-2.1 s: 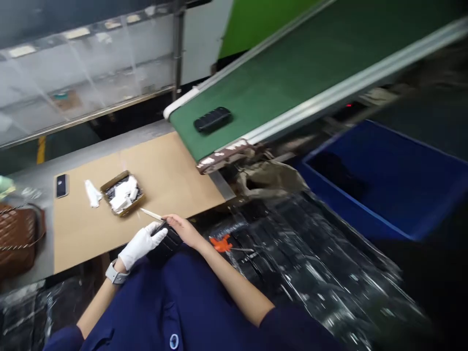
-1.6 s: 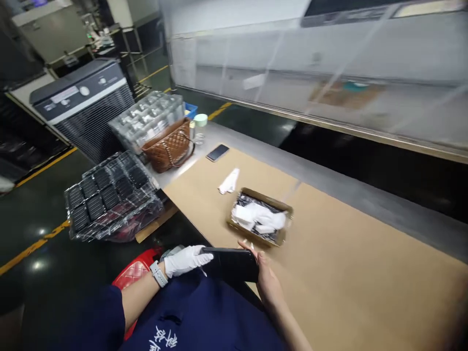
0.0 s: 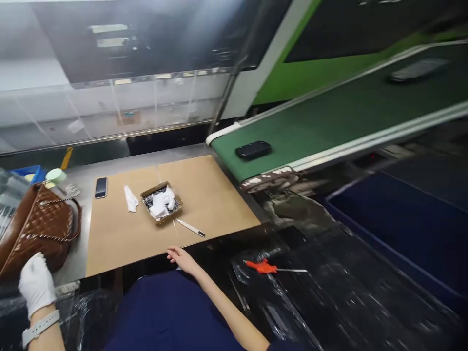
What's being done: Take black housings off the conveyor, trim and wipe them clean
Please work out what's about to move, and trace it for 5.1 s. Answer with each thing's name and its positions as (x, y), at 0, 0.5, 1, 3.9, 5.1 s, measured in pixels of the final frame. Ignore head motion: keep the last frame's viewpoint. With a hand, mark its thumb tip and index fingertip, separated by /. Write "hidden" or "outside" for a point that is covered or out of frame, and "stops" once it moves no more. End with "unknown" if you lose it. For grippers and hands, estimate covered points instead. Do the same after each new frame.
black plastic housing: (253, 150) (253, 150) (246, 156) (282, 246) (282, 246)
right hand: (167, 251)/(166, 250) (211, 250)/(209, 251) (284, 244)/(268, 245) (264, 268)/(277, 267) unknown

